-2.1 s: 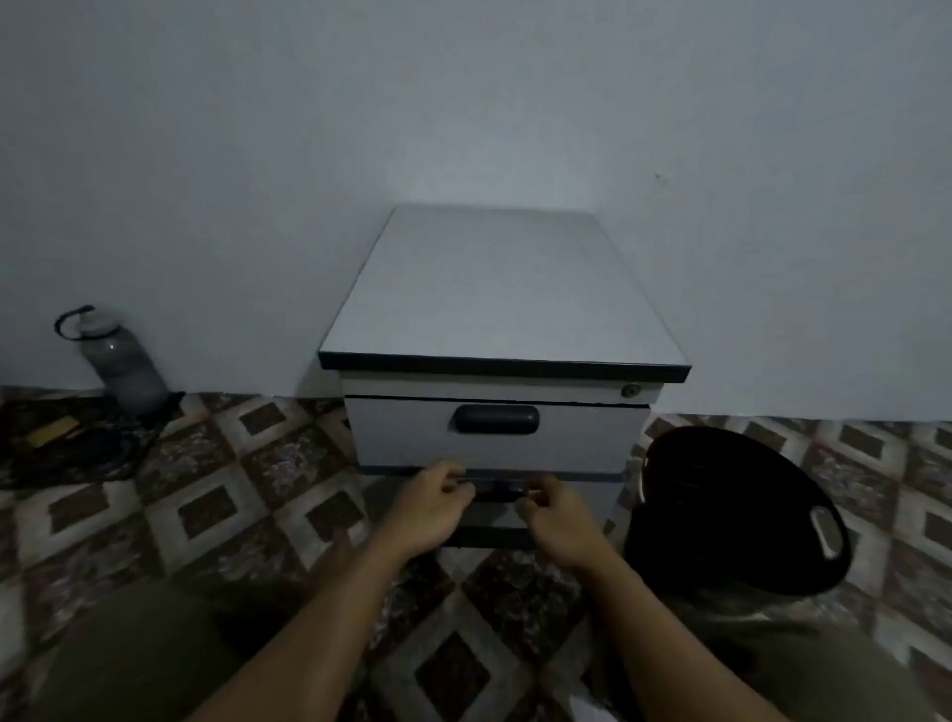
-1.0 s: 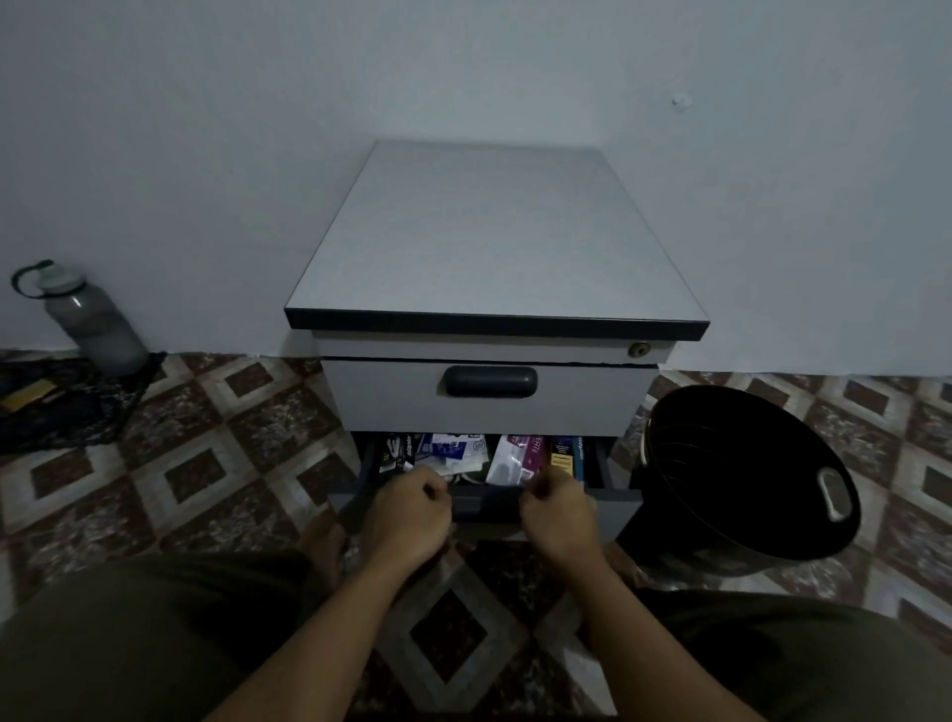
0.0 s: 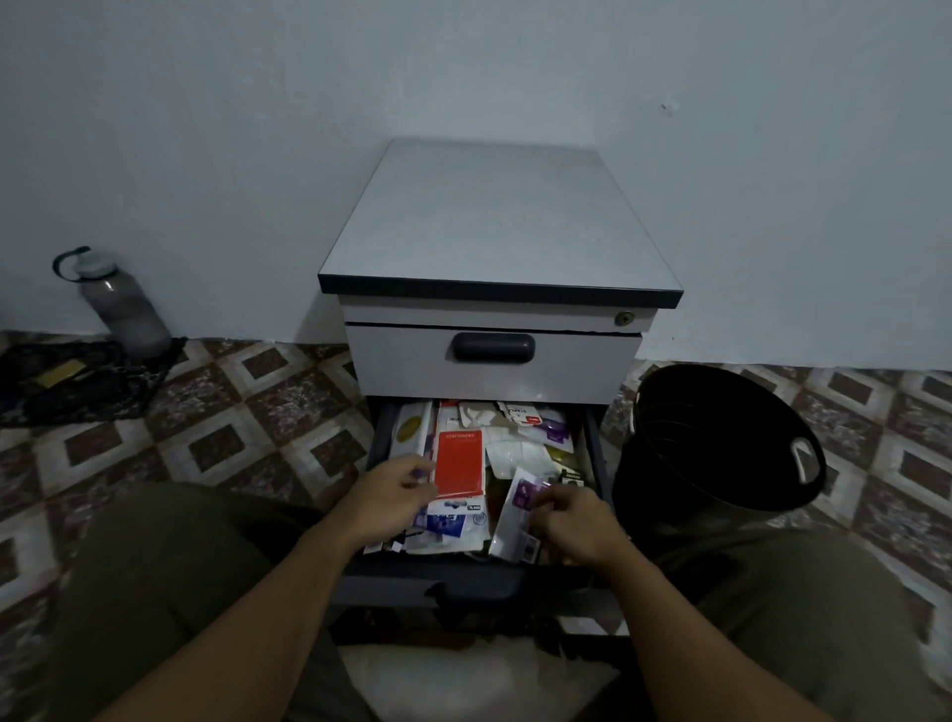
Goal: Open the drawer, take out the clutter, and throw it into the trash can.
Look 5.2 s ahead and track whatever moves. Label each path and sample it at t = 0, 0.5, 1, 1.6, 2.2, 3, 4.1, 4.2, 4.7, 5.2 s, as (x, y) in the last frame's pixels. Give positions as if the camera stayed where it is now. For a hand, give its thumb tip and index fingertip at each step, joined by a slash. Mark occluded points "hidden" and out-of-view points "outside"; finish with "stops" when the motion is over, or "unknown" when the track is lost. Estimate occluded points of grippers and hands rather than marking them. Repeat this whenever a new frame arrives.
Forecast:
lower cabinet drawer: (479, 573) (474, 571) (478, 599) stops
left hand: (436, 482)/(442, 468) (391, 438)/(400, 418) (394, 465)/(396, 420) (410, 457)/(413, 428) (469, 488)/(446, 435) (466, 450)/(465, 429) (446, 459)/(445, 461) (452, 454)/(446, 463) (461, 469)/(430, 434) (458, 475)/(444, 444)
right hand: (535, 514)/(525, 508) (580, 446)/(573, 436) (585, 468)/(579, 446) (568, 469)/(573, 449) (493, 468)/(519, 435) (491, 446)/(490, 430) (516, 457)/(530, 447) (518, 425)/(524, 443) (493, 455)/(532, 427) (498, 461)/(515, 424)

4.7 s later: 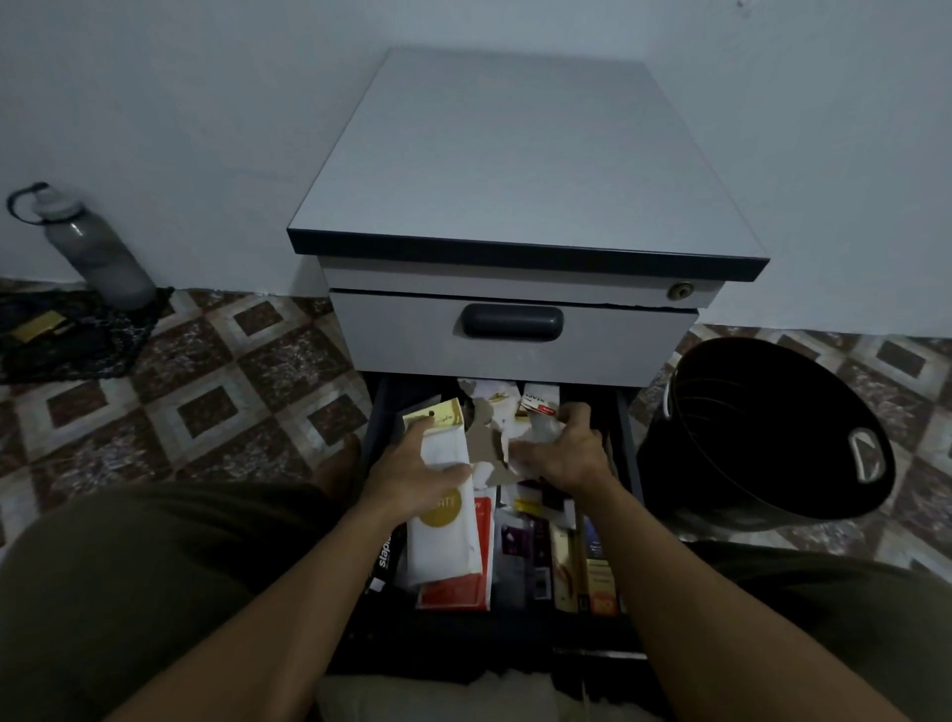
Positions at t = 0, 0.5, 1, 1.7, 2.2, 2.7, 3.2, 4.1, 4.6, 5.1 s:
bundle of white, red and purple packaging: (473, 494) (474, 495) (472, 494) (480, 494) (480, 496) (482, 498) (483, 498) (490, 495) stops
left hand: (469, 463)/(435, 417) (467, 471)/(451, 429) (464, 461)/(444, 418) (450, 460)/(427, 415) (456, 474)/(440, 433) (470, 475)/(453, 431) (478, 469)/(458, 424) (482, 471)/(462, 421) (488, 479)/(454, 419) (495, 467)/(448, 388)
right hand: (507, 448)/(553, 413) (513, 456)/(534, 409) (521, 447)/(552, 396) (535, 476)/(545, 450) (522, 458)/(555, 441) (527, 464)/(566, 406) (517, 419)/(540, 427) (546, 449)/(560, 412) (561, 471)/(565, 429) (543, 469)/(547, 412)

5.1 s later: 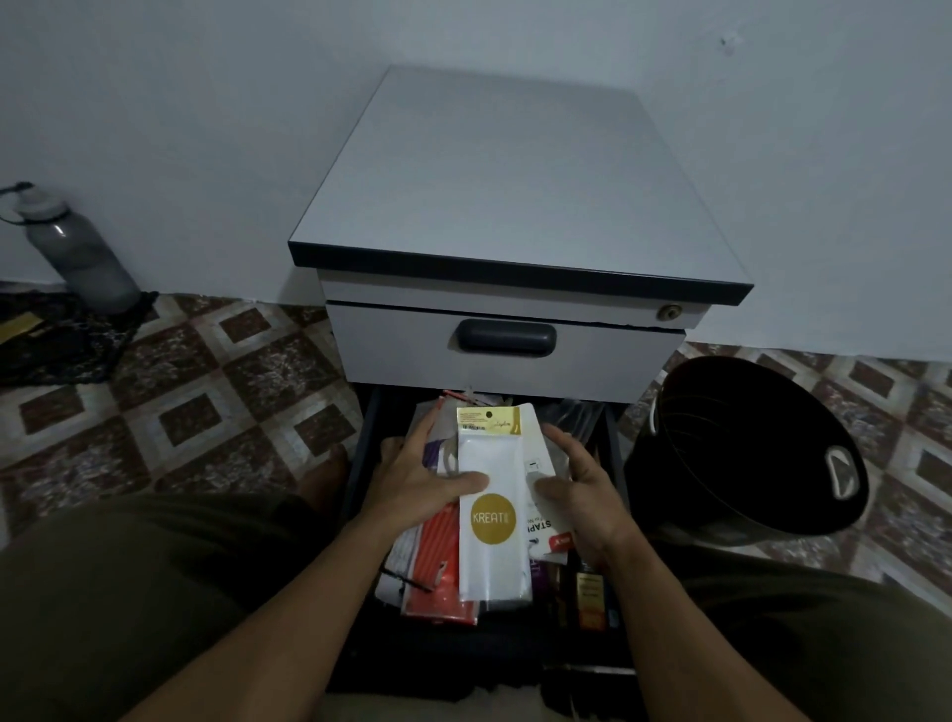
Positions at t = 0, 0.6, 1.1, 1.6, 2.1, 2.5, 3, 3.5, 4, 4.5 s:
bundle of white, red and purple packaging: (485, 512) (479, 512) (484, 507) (489, 519) (503, 533) (554, 528) (837, 446) (802, 463) (723, 468) (714, 477)
left hand: (487, 481)/(441, 401) (492, 478)/(446, 408) (488, 472)/(456, 388) (487, 491)/(464, 397) (508, 496)/(474, 391) (565, 480)/(532, 366) (868, 397)/(813, 287) (821, 428)/(781, 358) (744, 436)/(718, 383) (743, 425)/(726, 389)
right hand: (534, 483)/(539, 427) (496, 497)/(520, 428) (506, 492)/(529, 425) (512, 494)/(538, 426) (528, 503)/(566, 422) (587, 490)/(637, 408) (901, 405)/outside (846, 442)/(870, 390) (758, 449)/(771, 421) (765, 455)/(769, 427)

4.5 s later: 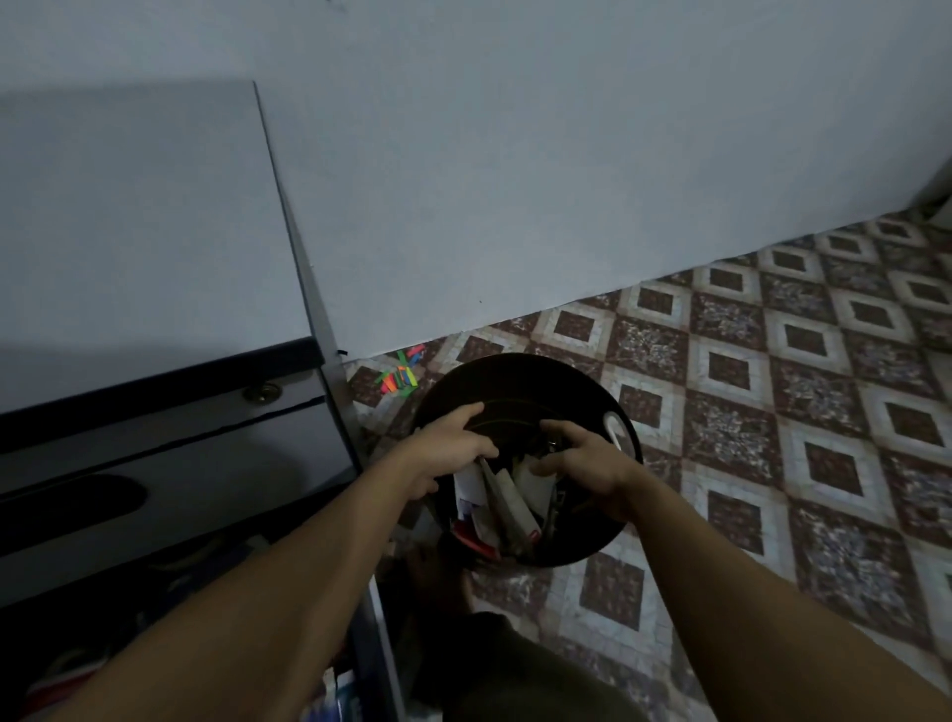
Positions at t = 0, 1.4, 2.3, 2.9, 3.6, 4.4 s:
bundle of gray spoon card and clear wrappers: hidden (96, 703) (164, 659) (168, 658) (172, 656) outside
left hand: (498, 444)/(481, 400) outside/(83, 654) (153, 652)/(171, 643) (164, 620)/(179, 616) (151, 625)/(179, 594) (65, 702)/(86, 686)
right hand: (532, 467)/(538, 423) outside/(203, 620) (194, 633)/(210, 581) (199, 649)/(211, 597) (248, 632)/(227, 589) (115, 688)/(138, 621)

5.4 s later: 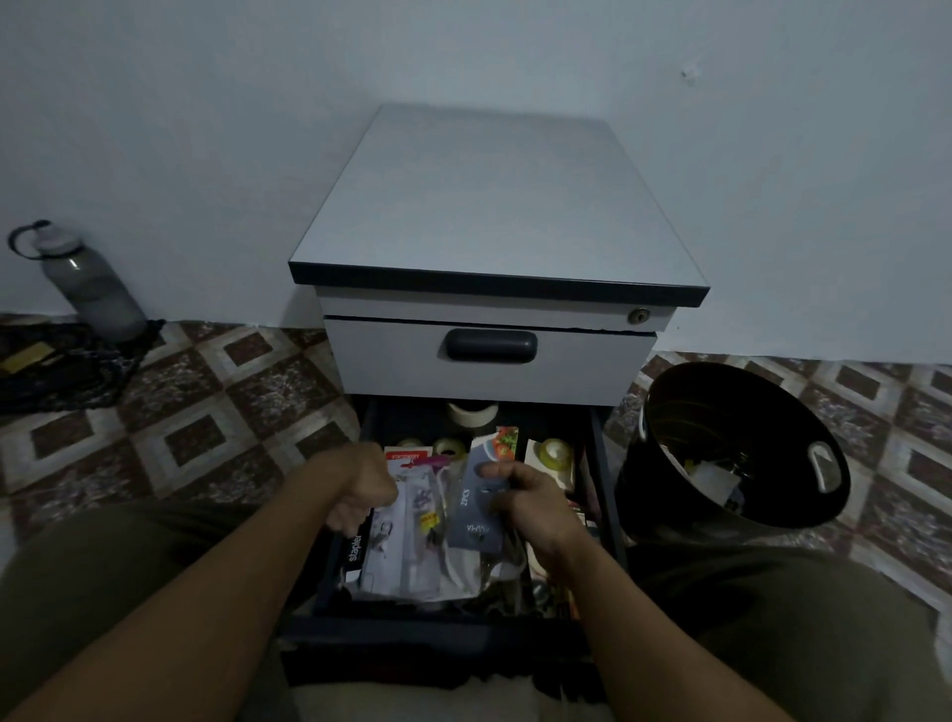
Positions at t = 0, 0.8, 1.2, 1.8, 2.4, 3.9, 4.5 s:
silver-red wrapper with orange card packaging: (573, 549) (573, 549) (573, 549) (573, 549) (573, 549) (545, 524) (543, 526)
left hand: (384, 501)/(370, 513) (423, 514)/(426, 480) (465, 511)/(445, 479) (470, 503)/(448, 471) (449, 507)/(455, 444) (451, 522)/(428, 442) (439, 515)/(414, 436)
right hand: (492, 506)/(477, 478) (499, 513)/(492, 479) (495, 511)/(497, 469) (507, 513)/(511, 466) (493, 517)/(501, 475) (524, 525)/(565, 511) (528, 548)/(562, 489)

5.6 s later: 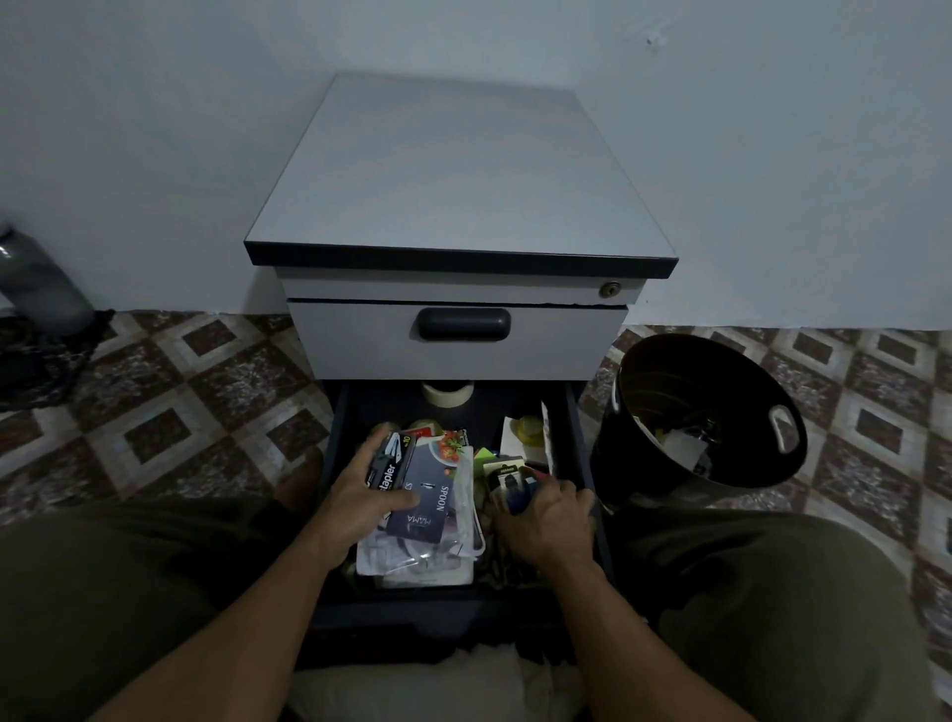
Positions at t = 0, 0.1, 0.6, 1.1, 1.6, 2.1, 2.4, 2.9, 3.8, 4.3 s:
bundle of gray spoon card and clear wrappers: (421, 503) (420, 502) (418, 503) (417, 503) (414, 502) (411, 495) (409, 501) (413, 511) (422, 478) (421, 499)
silver-red wrapper with orange card packaging: (524, 499) (524, 501) (524, 507) (500, 499) (515, 490) (532, 464) (512, 482) (497, 504) (505, 465) (492, 489)
left hand: (421, 501)/(394, 424) (419, 501)/(393, 424) (421, 499)/(392, 422) (421, 502)/(396, 424) (416, 497)/(390, 422) (412, 489)/(385, 414) (413, 500)/(393, 422) (417, 529)/(421, 472) (425, 480)/(417, 438) (427, 505)/(422, 458)
right hand: (495, 495)/(542, 479) (503, 485)/(539, 471) (547, 474)/(538, 474) (489, 533)/(503, 483) (508, 494)/(513, 459) (527, 460)/(540, 425) (506, 483)/(515, 446) (487, 508)/(494, 473) (492, 472)/(502, 430) (477, 505)/(483, 456)

